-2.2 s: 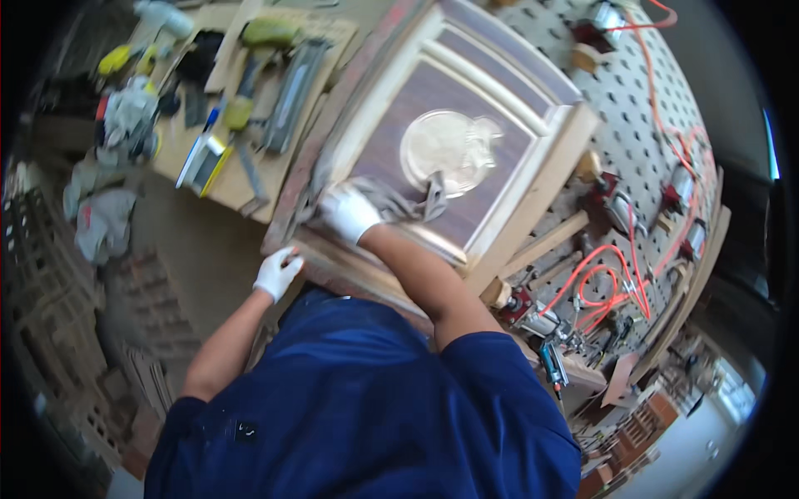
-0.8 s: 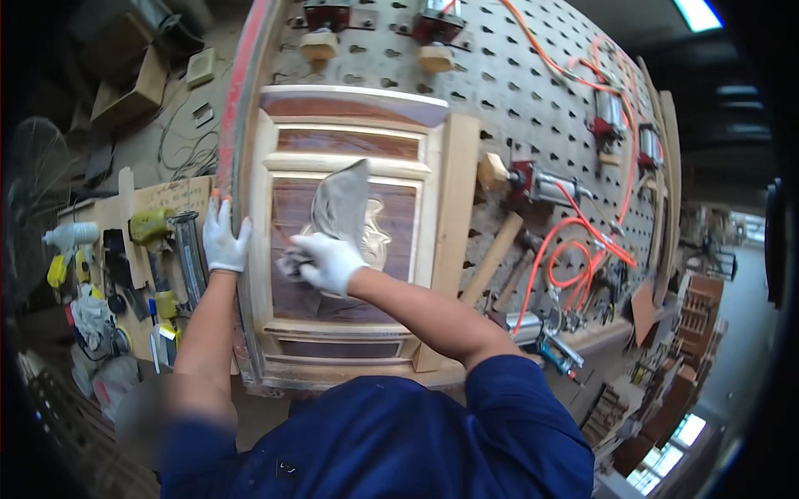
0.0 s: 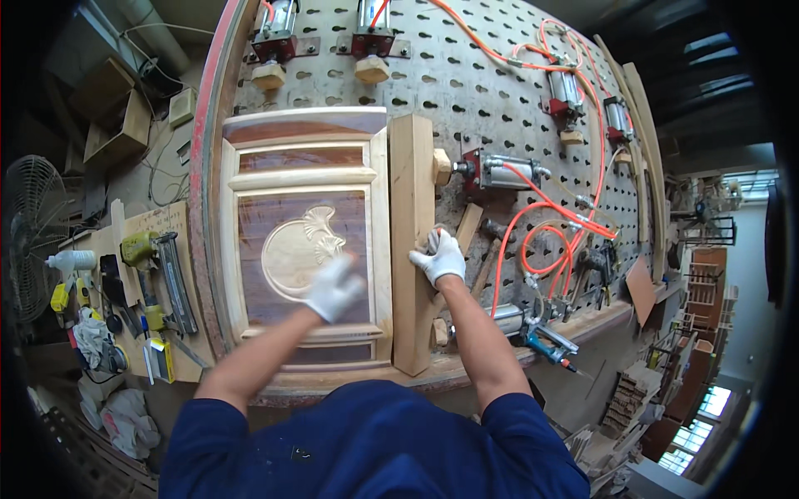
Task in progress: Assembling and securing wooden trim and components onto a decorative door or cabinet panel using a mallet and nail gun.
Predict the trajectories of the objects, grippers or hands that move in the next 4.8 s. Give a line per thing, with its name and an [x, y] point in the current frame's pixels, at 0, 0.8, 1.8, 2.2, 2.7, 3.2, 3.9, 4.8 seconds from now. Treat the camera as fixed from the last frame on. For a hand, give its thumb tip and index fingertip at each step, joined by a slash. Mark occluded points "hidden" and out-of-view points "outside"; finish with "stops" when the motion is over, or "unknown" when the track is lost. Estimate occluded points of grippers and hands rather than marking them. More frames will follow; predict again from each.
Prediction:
carved wooden door panel: [306, 237] [306, 237] [293, 248] [291, 303] [294, 276] [319, 278] [320, 296] [328, 272]
gray cloth rag: [436, 241] [447, 283] [433, 253] [433, 253] [433, 253] [433, 253] [387, 350] [369, 324]
long wooden spacer block: [412, 243] [422, 290] stops
left hand: [358, 285]/[350, 256] [410, 284]/[397, 271] [251, 109]/[236, 78] [89, 293]/[108, 248] [134, 269]/[163, 246] [229, 309]/[239, 321] [242, 315]/[239, 323] [245, 304]/[249, 311]
right hand: [413, 254]/[434, 239] [441, 287]/[439, 284] [390, 257]/[383, 236] [497, 285]/[448, 248] [462, 248]/[432, 224] [406, 311]/[402, 287] [418, 373]/[410, 356] [381, 333]/[385, 301]

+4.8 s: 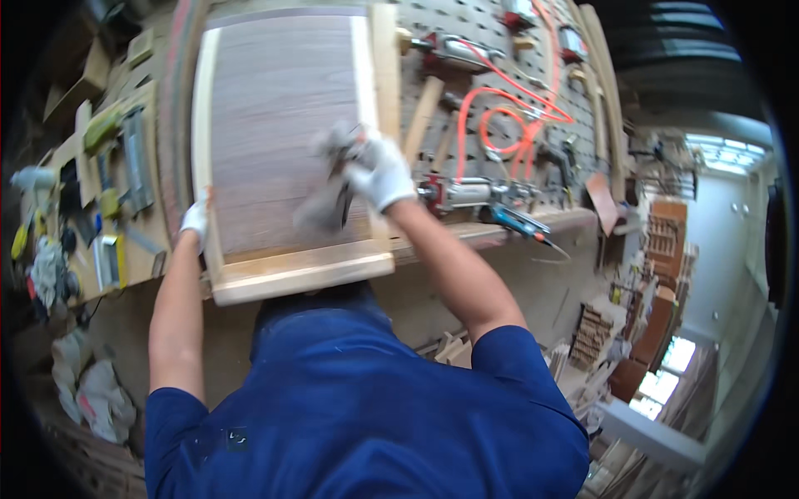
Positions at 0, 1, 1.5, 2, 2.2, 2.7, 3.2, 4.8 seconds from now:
carved wooden door panel: [290, 150] [294, 174] [294, 174] [294, 174] [294, 174] [276, 157] [279, 147] [283, 147]
gray cloth rag: [335, 175] [430, 91] stops
teal pneumatic nail gun: [514, 221] [510, 240] [425, 260] [426, 264] [432, 262] [257, 267] [227, 284] [276, 160]
left hand: [203, 186]/[207, 206] [235, 186]/[204, 183] [240, 183]/[209, 180] [241, 183]/[211, 180] [240, 185]/[212, 180] [245, 290]/[220, 283] [252, 282]/[235, 278] [242, 207]/[215, 197]
right hand: [349, 174]/[353, 139] [513, 259]/[509, 244] [433, 279]/[423, 267] [433, 282]/[422, 272] [443, 281]/[432, 268] [284, 270]/[276, 264] [253, 282]/[252, 278] [299, 170]/[299, 163]

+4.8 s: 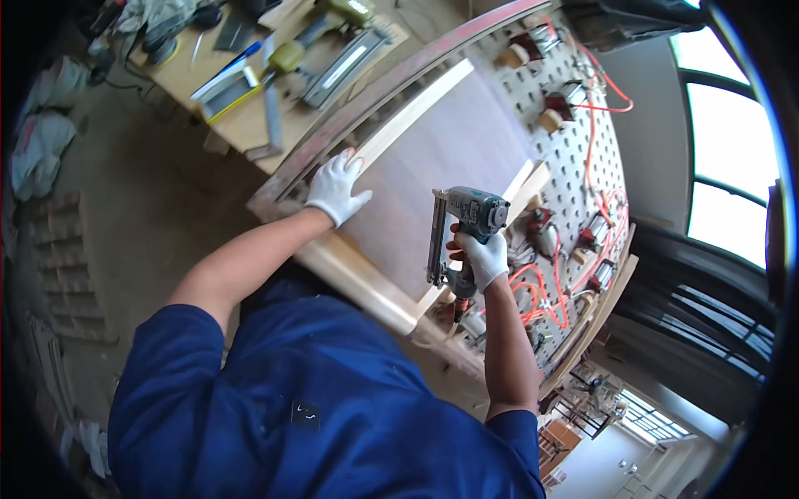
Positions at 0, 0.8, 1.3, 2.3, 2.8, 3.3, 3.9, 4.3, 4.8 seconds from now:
teal pneumatic nail gun: [468, 225] [496, 72] [504, 82] [547, 181] [546, 180] [548, 181] [548, 303] [515, 317] [503, 311]
left hand: [363, 194]/[354, 165] [401, 159]/[385, 132] [400, 162]/[386, 133] unknown
right hand: [457, 236]/[454, 228] [497, 70]/[494, 74] [505, 82]/[502, 85] [547, 180]/[544, 181] [547, 178]/[544, 180] [544, 181]/[543, 181] [543, 307]/[542, 303] [506, 325]/[512, 317] [479, 291]/[480, 288]

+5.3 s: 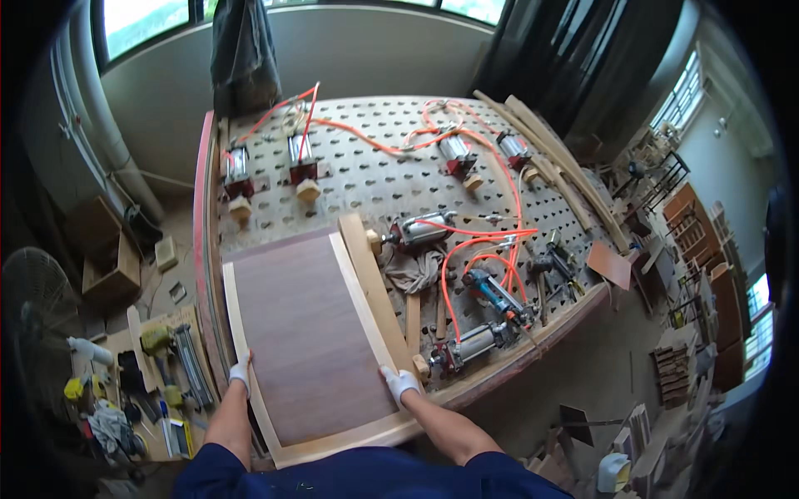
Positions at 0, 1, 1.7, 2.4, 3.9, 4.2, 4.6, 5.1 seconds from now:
carved wooden door panel: [312, 337] [556, 317] [647, 287] [686, 315] hidden [688, 471] [679, 466] [658, 475]
left hand: [249, 351]/[256, 361] [440, 345]/[432, 327] [612, 258]/[596, 258] [674, 281]/[666, 286] [711, 439]/[710, 443] unknown
right hand: [384, 367]/[392, 380] [578, 385]/[567, 390] [648, 358]/[639, 360] [673, 365]/[668, 365] unknown

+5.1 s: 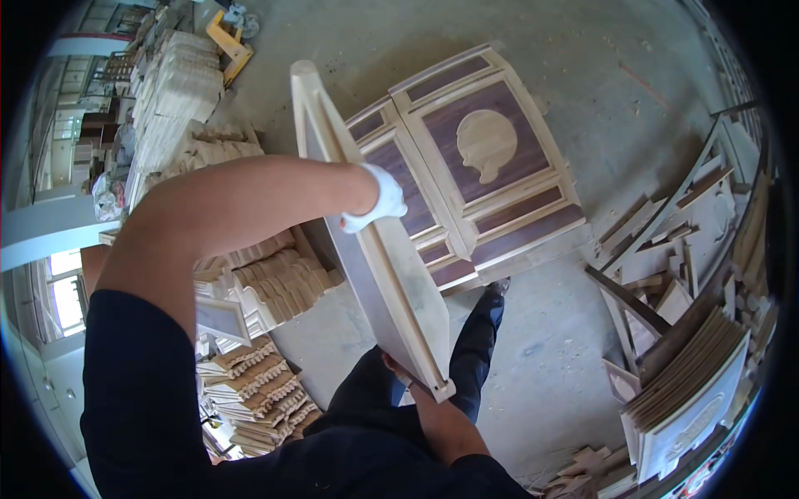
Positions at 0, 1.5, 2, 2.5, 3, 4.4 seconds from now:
carved wooden door panel: [375, 256] [378, 215] [386, 217] [380, 215] [380, 215] hidden
left hand: [344, 219]/[374, 212] [351, 285]/[352, 289] [359, 290]/[360, 292] [368, 313]/[366, 309] [477, 373]/[469, 366] [672, 485]/[666, 479]
right hand: [416, 337]/[397, 332] [489, 285]/[471, 283] [486, 281]/[467, 280] [482, 305]/[478, 306] [490, 404]/[485, 397] outside/[668, 493]

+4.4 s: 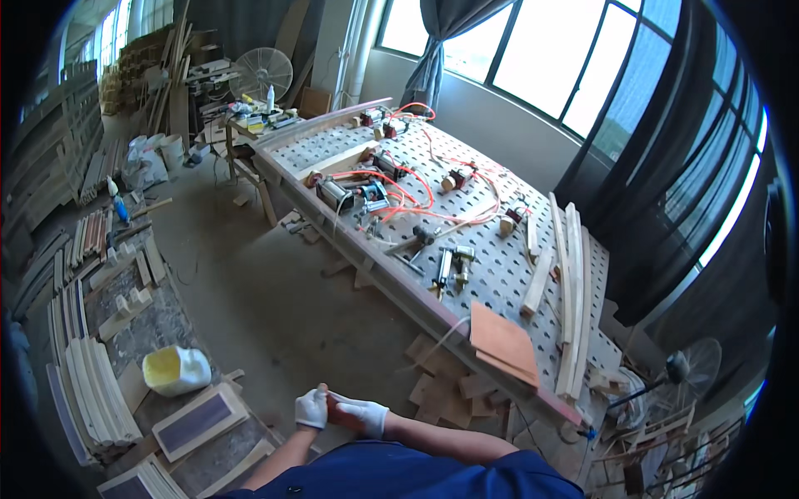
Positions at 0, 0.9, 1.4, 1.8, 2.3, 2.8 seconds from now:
white and orange work glove: [356, 414] [245, 248] [197, 250] [195, 261] [184, 200] [191, 191]
left hand: [325, 385]/[325, 397] [217, 241]/[223, 249] [182, 243]/[183, 252] [191, 255]/[191, 261] [174, 197]/[175, 202] [183, 188]/[184, 193]
right hand: [340, 403]/[326, 397] [271, 235]/[266, 239] [275, 239]/[279, 242] [252, 151]/[254, 154] [271, 125]/[277, 125] [268, 124]/[275, 122]

